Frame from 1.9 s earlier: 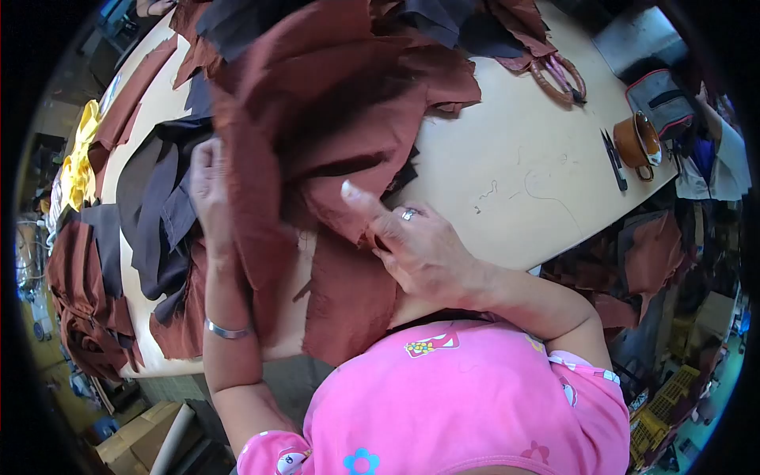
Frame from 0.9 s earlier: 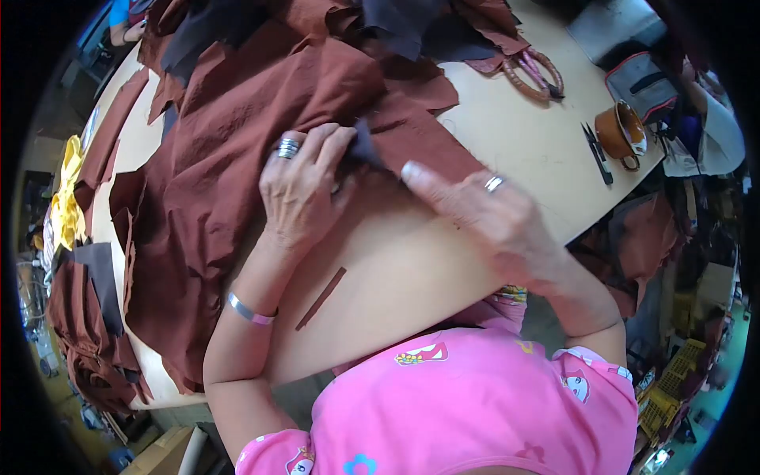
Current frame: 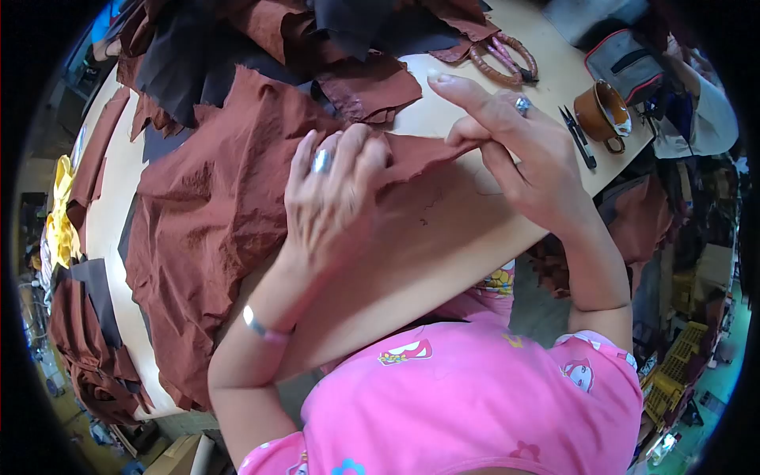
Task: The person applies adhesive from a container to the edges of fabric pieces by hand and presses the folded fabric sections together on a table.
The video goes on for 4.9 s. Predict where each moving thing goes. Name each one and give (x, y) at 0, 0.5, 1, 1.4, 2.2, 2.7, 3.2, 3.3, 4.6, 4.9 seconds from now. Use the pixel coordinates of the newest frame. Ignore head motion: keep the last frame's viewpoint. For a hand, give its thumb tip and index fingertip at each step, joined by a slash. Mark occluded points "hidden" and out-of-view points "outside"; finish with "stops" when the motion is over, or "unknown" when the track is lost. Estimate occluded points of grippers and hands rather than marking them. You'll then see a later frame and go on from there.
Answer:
rust-brown fabric piece with dark lining: (237, 202) (203, 204) (267, 211) (264, 204) (265, 209) (267, 206) (265, 207) (265, 208) (255, 219) (257, 222)
left hand: (367, 180)/(367, 156) (273, 209)/(315, 161) (351, 242)/(385, 204) (354, 246)/(384, 205) (355, 245)/(384, 208) (354, 247)/(384, 208) (353, 248)/(383, 209) (352, 249)/(383, 210) (351, 252)/(378, 212) (357, 251)/(382, 209)
right hand: (494, 133)/(439, 80) (492, 68)/(450, 31) (561, 129)/(543, 95) (598, 136)/(613, 110) (545, 180)/(524, 146) (541, 173)/(535, 138) (524, 193)/(507, 157) (522, 194)/(508, 158) (618, 145)/(629, 129) (514, 205)/(477, 174)

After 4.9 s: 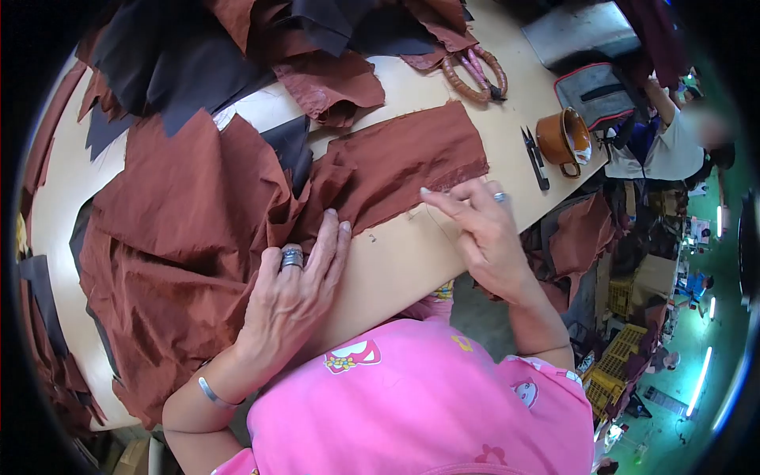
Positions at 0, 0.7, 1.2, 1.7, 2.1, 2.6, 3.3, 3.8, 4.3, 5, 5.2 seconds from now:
rust-brown fabric piece with dark lining: (202, 232) (193, 232) (189, 231) (189, 232) (206, 229) (185, 236) (179, 239) (179, 240) (180, 234) (163, 296) (169, 298)
left hand: (306, 265)/(334, 223) (293, 257)/(291, 255) (287, 258)/(288, 245) (280, 258)/(297, 223) (304, 257)/(301, 224) (293, 249)/(292, 189) (260, 207)/(258, 197) (259, 207)/(257, 197) (261, 212)/(261, 198) (304, 278)/(305, 240) (304, 292)/(308, 250)
right hand: (467, 226)/(435, 193) (449, 216)/(427, 177) (380, 257)/(357, 212) (460, 210)/(444, 178) (584, 129)/(578, 131) (496, 186)/(501, 162) (335, 282)/(325, 219) (337, 290)/(328, 228) (341, 281)/(337, 222) (108, 262)/(67, 207) (119, 309)/(69, 270)

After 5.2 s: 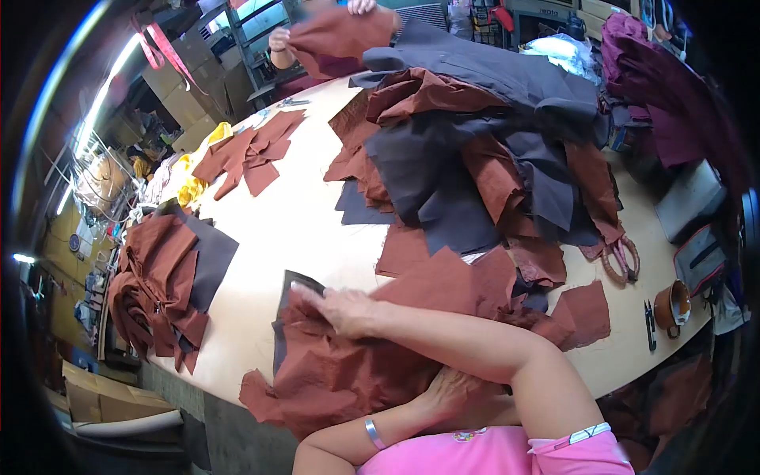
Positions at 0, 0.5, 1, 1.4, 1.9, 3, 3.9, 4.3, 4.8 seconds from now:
rust-brown fabric piece with dark lining: (386, 350) (446, 232) (384, 307) (371, 314) (335, 356) (354, 372) (370, 371) (385, 373) (371, 371)
left hand: (479, 388)/(494, 362) (326, 298)/(334, 290) (397, 276)/(391, 255) (402, 325)/(406, 319) (409, 368)/(402, 345) (414, 358)/(420, 345) (458, 370)/(456, 359) (419, 363)/(409, 344) (429, 373)/(427, 359)
right hand: (329, 333)/(299, 279) (520, 205)/(552, 120) (514, 320)/(507, 273) (467, 283)/(448, 245) (460, 311)/(431, 280) (494, 295)/(472, 268) (551, 341)/(533, 310) (559, 334)/(548, 304) (576, 327)/(560, 305)

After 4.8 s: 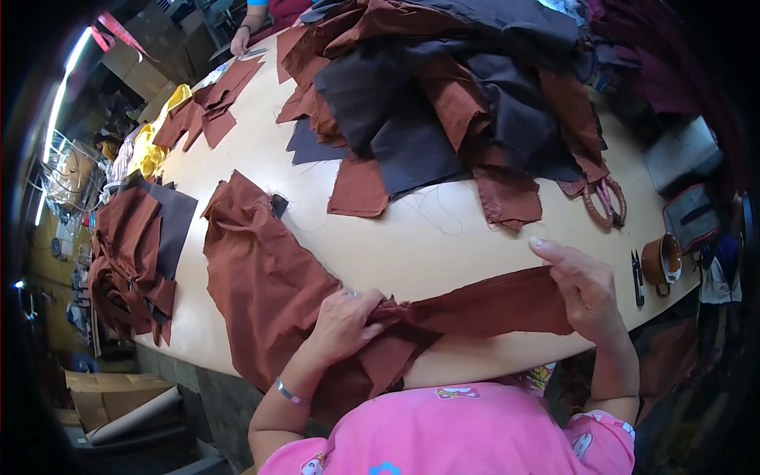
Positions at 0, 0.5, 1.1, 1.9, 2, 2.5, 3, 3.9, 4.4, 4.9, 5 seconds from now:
rust-brown fabric piece with dark lining: (315, 321) (357, 255) (409, 272) (418, 269) (414, 272) (412, 272) (407, 270) (373, 256) (380, 249) (409, 261) (411, 259)
left hand: (387, 320)/(384, 304) (390, 227)/(419, 212) (478, 290)/(509, 276) (487, 301)/(516, 288) stops
right hand: (553, 271)/(532, 242) (559, 205)/(539, 177) (607, 269)/(598, 242) (660, 285)/(676, 266) (664, 290)/(676, 273) (600, 290)/(598, 265) (603, 288)/(608, 261) (588, 297)/(583, 274) (614, 295)/(609, 269) (615, 291)/(611, 266) (610, 289)/(606, 265)

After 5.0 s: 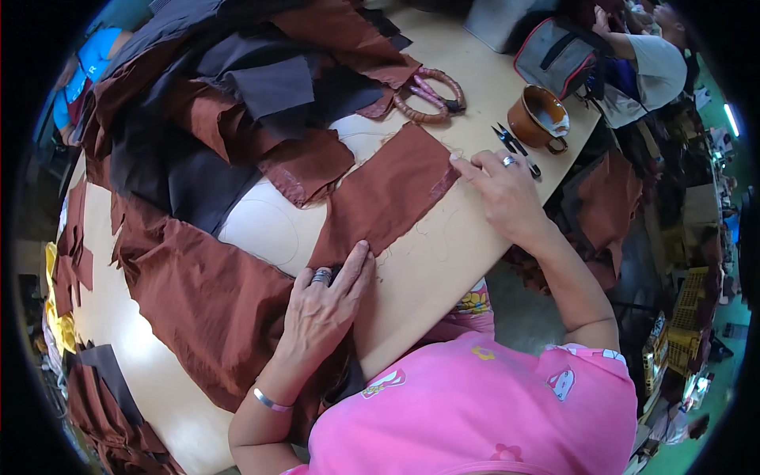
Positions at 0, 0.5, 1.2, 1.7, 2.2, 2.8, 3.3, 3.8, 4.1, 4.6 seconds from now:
left hand: (342, 288)/(365, 256) (338, 289)/(363, 258) (346, 287)/(367, 257) (347, 288)/(365, 265) (346, 292)/(361, 269) (343, 296)/(351, 286) (340, 308)/(349, 286) (340, 318)/(348, 295) stops
right hand: (483, 185)/(461, 163) (469, 200)/(443, 180) (545, 148)/(548, 112) (558, 150)/(564, 128) (450, 223)/(430, 193) (451, 221)/(425, 189) (438, 236)/(415, 204) (416, 265)/(384, 242) (409, 267)/(384, 241) (389, 289)/(355, 270)

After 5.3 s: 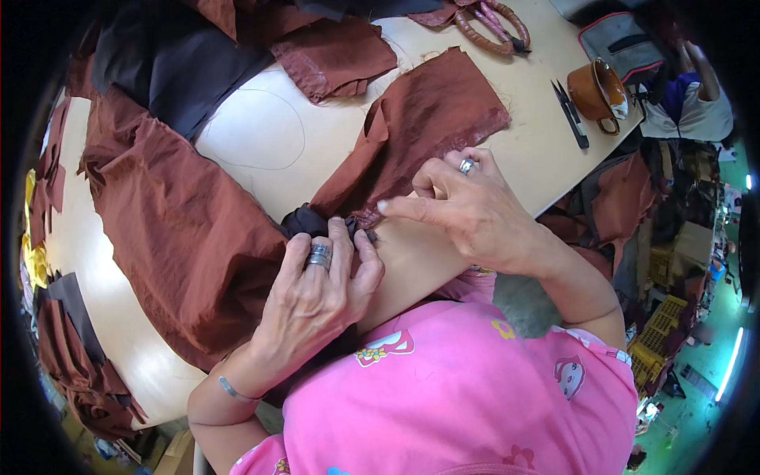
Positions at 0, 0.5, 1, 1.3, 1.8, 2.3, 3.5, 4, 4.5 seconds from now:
rust-brown fabric piece with dark lining: (208, 237) (205, 236) (214, 244) (205, 246) (284, 244) hidden outside stops
brown adhesive mug: (597, 91) (597, 91) (597, 91) (597, 91) (597, 91) hidden (549, 21) (557, 24) (557, 24)
left hand: (345, 261)/(353, 234) (344, 261)/(355, 235) (345, 259)/(360, 223) (336, 233)/(322, 181) (164, 235)/(151, 202) unknown
right hand: (429, 226)/(388, 204) (416, 237)/(384, 209) (542, 131)/(531, 93) (373, 215)/(317, 137) (463, 157)/(396, 74) unknown

